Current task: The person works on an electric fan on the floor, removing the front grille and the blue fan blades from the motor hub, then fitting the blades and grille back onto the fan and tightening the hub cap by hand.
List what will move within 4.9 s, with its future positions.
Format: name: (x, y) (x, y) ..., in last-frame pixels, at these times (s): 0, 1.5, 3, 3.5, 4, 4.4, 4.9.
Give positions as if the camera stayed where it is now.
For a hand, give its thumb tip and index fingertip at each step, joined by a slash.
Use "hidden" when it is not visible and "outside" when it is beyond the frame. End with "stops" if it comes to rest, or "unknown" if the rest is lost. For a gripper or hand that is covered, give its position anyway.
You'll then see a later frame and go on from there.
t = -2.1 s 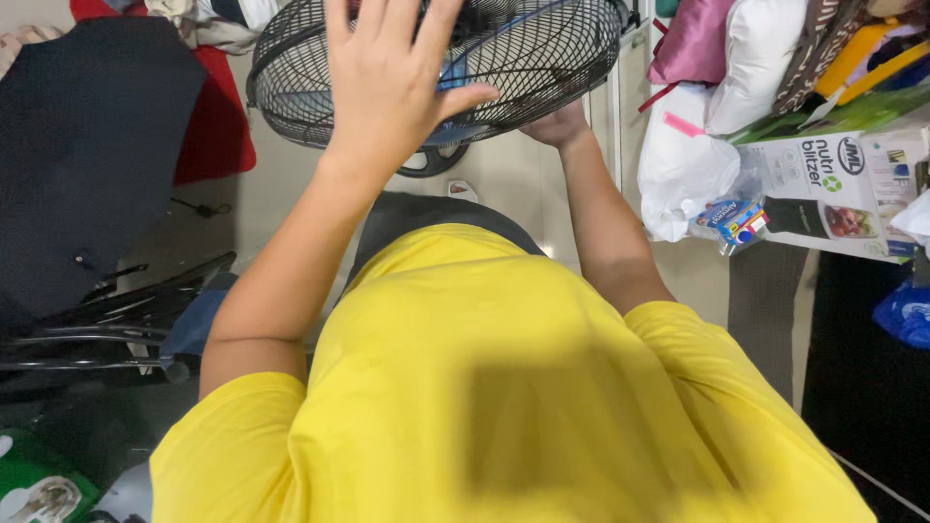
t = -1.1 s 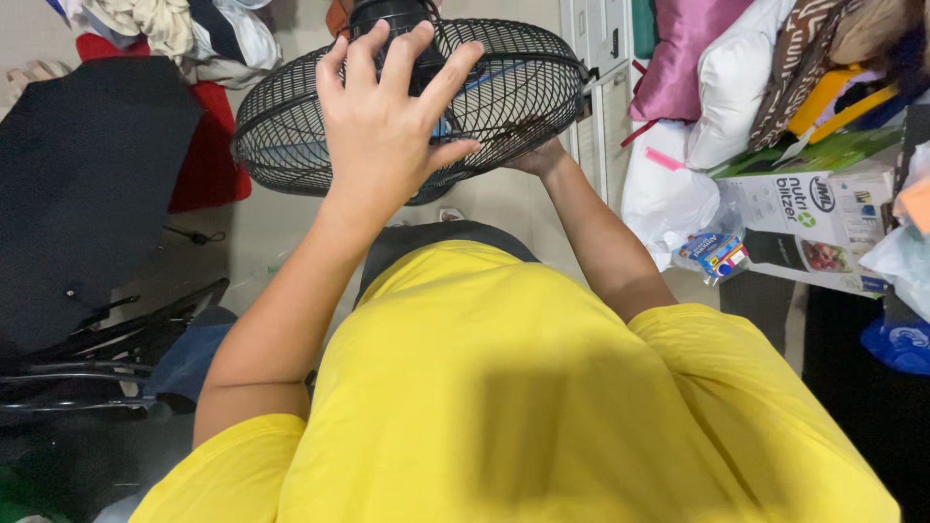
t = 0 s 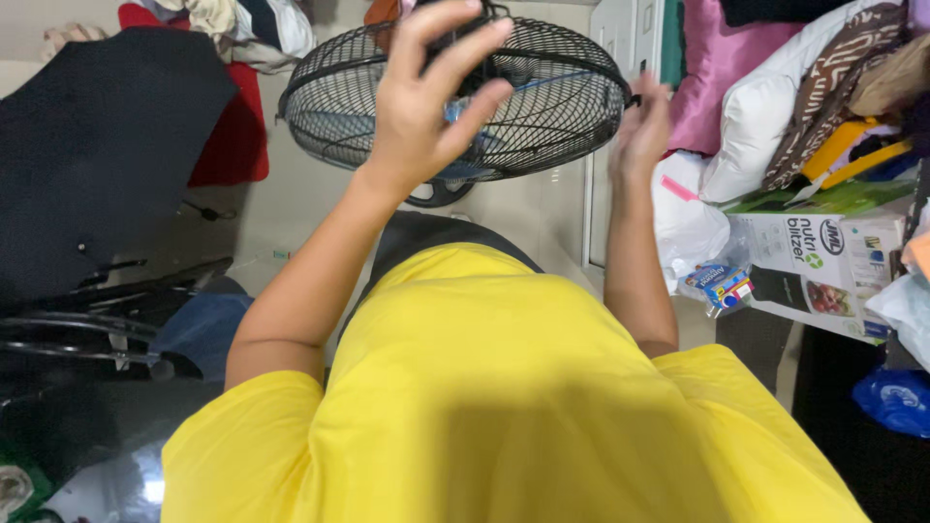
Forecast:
black wire front fan grille: (462, 123) (429, 127) (444, 130) (451, 139) (451, 139) (451, 139) (458, 127)
left hand: (499, 95)/(489, 31) (359, 123)/(382, 103) (296, 142)/(310, 130) (349, 176)/(303, 130) (383, 185)/(348, 127) (427, 170)/(385, 89) (526, 155)/(555, 48)
right hand: (666, 81)/(642, 59) (435, 123)/(448, 14) (497, 105)/(508, 63) (552, 172)/(550, 158) (554, 175)/(557, 159) (627, 109)/(660, 78) (635, 105)/(634, 105)

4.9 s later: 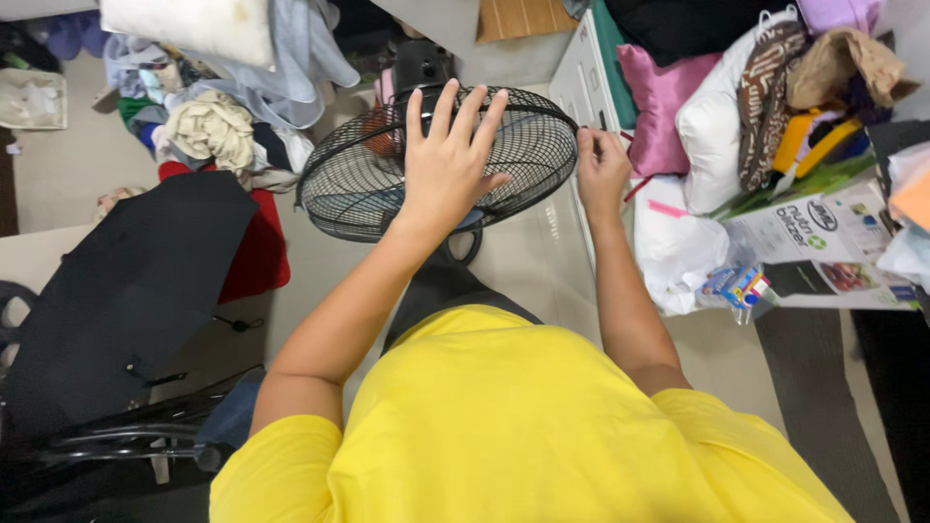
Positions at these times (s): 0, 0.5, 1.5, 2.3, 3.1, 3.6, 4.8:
black wire front fan grille: (443, 177) (448, 182) (444, 178) (430, 187) (421, 189) (431, 188) (443, 193)
left hand: (502, 181)/(500, 91) (512, 171)/(504, 93) (514, 151)/(519, 102) (269, 190)/(291, 213) (286, 180)/(282, 198) (284, 183)/(288, 198) (471, 187)/(442, 130)
right hand: (586, 131)/(586, 133) (588, 125)/(584, 132) (586, 102)/(593, 83) (410, 195)/(410, 109) (409, 194)/(415, 112) (417, 182)/(423, 109) (505, 189)/(493, 191)

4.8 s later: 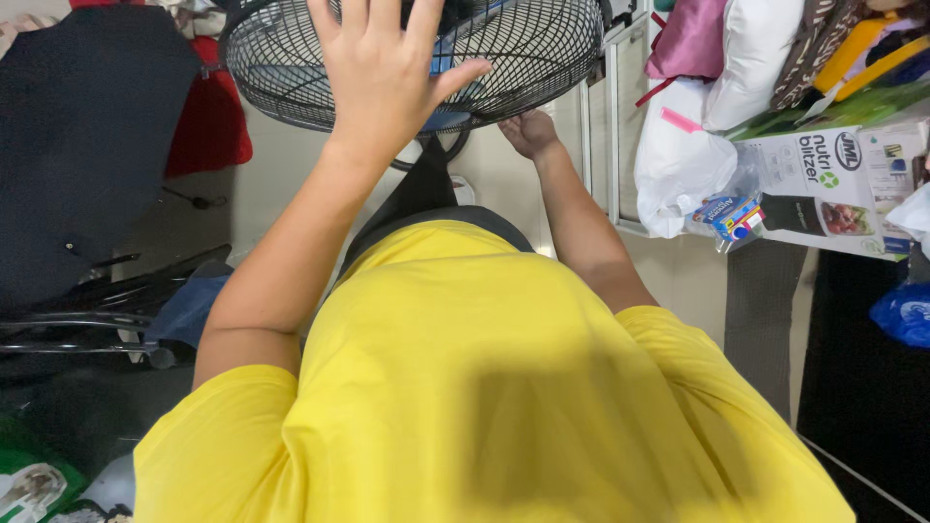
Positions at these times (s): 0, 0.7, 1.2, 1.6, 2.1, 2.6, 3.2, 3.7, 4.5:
black wire front fan grille: (429, 76) (424, 64) (423, 65) (403, 72) (407, 72) (394, 66) (405, 62) (411, 68) (423, 74)
left hand: (465, 76)/outside (463, 61)/outside (467, 65)/outside (274, 44)/(238, 19) (300, 87)/(353, 90) (288, 56)/(331, 44) (306, 52)/(322, 37) (230, 78)/(278, 44) (204, 77)/(223, 45)
right hand: (508, 76)/(493, 77) (490, 74)/(487, 65) (591, 56)/(585, 41) (515, 35)/outside (408, 76)/outside (418, 72)/outside (423, 71)/outside (500, 43)/outside (627, 10)/(620, 25)

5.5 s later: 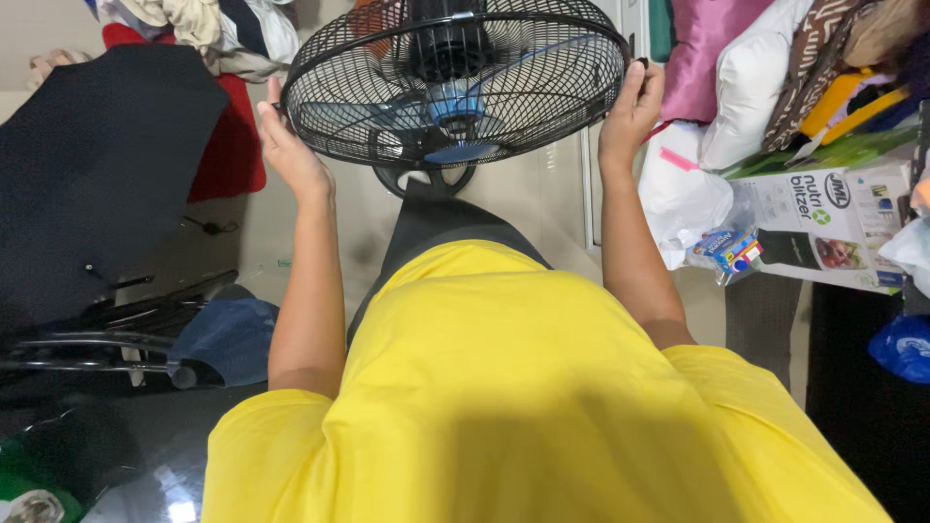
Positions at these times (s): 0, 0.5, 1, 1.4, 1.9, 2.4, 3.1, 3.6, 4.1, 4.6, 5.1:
left hand: (253, 100)/(273, 82) (285, 118)/(323, 101) (322, 124)/(364, 115) (342, 123)/(376, 123) (363, 114)/(394, 113) (364, 102)/(376, 96) (262, 96)/(276, 77) (265, 94)/(271, 77) (266, 98)/(276, 80) (276, 108)/(284, 91) (251, 120)/(279, 94)
right hand: (642, 55)/(635, 62) (576, 102)/(534, 108) (513, 113)/(500, 109) (509, 107)/(503, 106) (608, 102)/(579, 92) (643, 67)/(634, 80) (647, 50)/(638, 78) (647, 54)/(637, 74) (651, 60)/(642, 62) (650, 53)/(644, 50) (651, 35)/(638, 51)

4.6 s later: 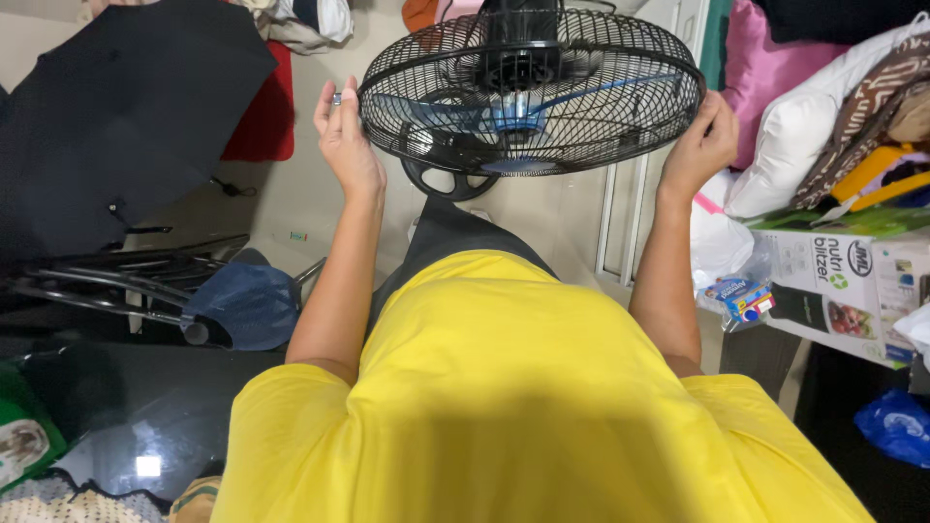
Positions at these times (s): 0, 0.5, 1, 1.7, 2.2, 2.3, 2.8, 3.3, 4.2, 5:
black wire front fan grille: (526, 119) (519, 117) (521, 124) (519, 121) (515, 114) (514, 111) (521, 113) (521, 113) (511, 124) (504, 127)
left hand: (341, 88)/(350, 72) (312, 95)/(342, 74) (420, 99)/(446, 101) (423, 110)/(451, 102) (299, 76)/(346, 43) (303, 84)/(341, 50) (321, 78)/(330, 58) (325, 78)/(334, 59) (322, 71)/(347, 42) (317, 81)/(342, 62)
right hand: (713, 97)/(706, 93) (719, 79)/(702, 93) (712, 96)/(696, 110) (715, 95)/(705, 120) (717, 93)/(707, 117) (716, 91)/(706, 115) (718, 88)/(707, 113) (720, 85)/(710, 112) (716, 115)/(697, 109) (560, 142)/(549, 135)

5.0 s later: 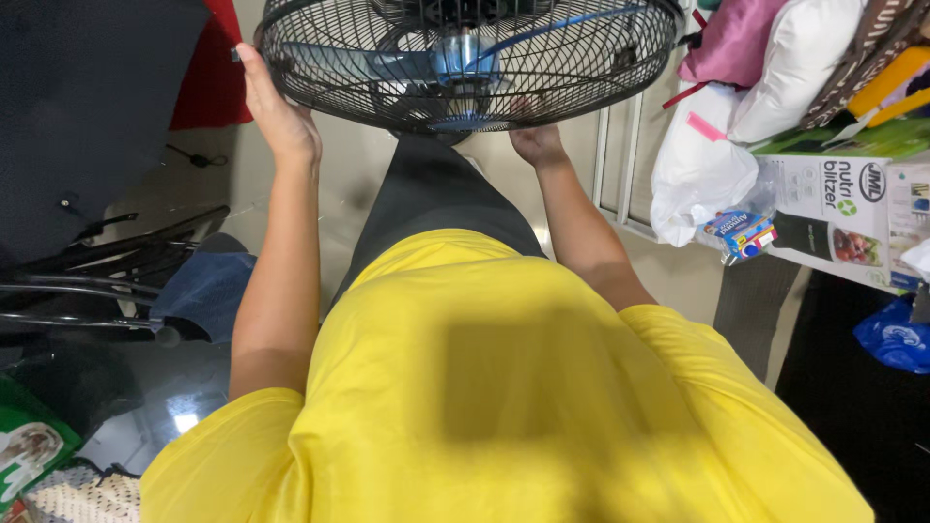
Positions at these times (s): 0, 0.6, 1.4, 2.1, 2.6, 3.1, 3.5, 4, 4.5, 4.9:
black wire front fan grille: (465, 70) (473, 73) (481, 68) (487, 63) (490, 59) (486, 53) (487, 46) (467, 51) (451, 83) (423, 129)
left hand: (227, 42)/(257, 10) (219, 38)/(252, 0) (327, 51)/(368, 40) (349, 35)/(373, 29) (341, 53)/(371, 36) (350, 67)/(383, 44) (358, 82)/(381, 70) (344, 82)/(374, 74) (287, 117)/(333, 88) (203, 196)/(232, 159)
right hand: (536, 78)/(522, 71) (529, 64)/(518, 62) (619, 72)/(550, 74) (618, 52)/(543, 47) (612, 52)/(542, 42) (628, 39)/(547, 34) (647, 54)/(566, 56) (641, 59)/(571, 66) (630, 54)/(563, 51) (602, 60)/(551, 54)

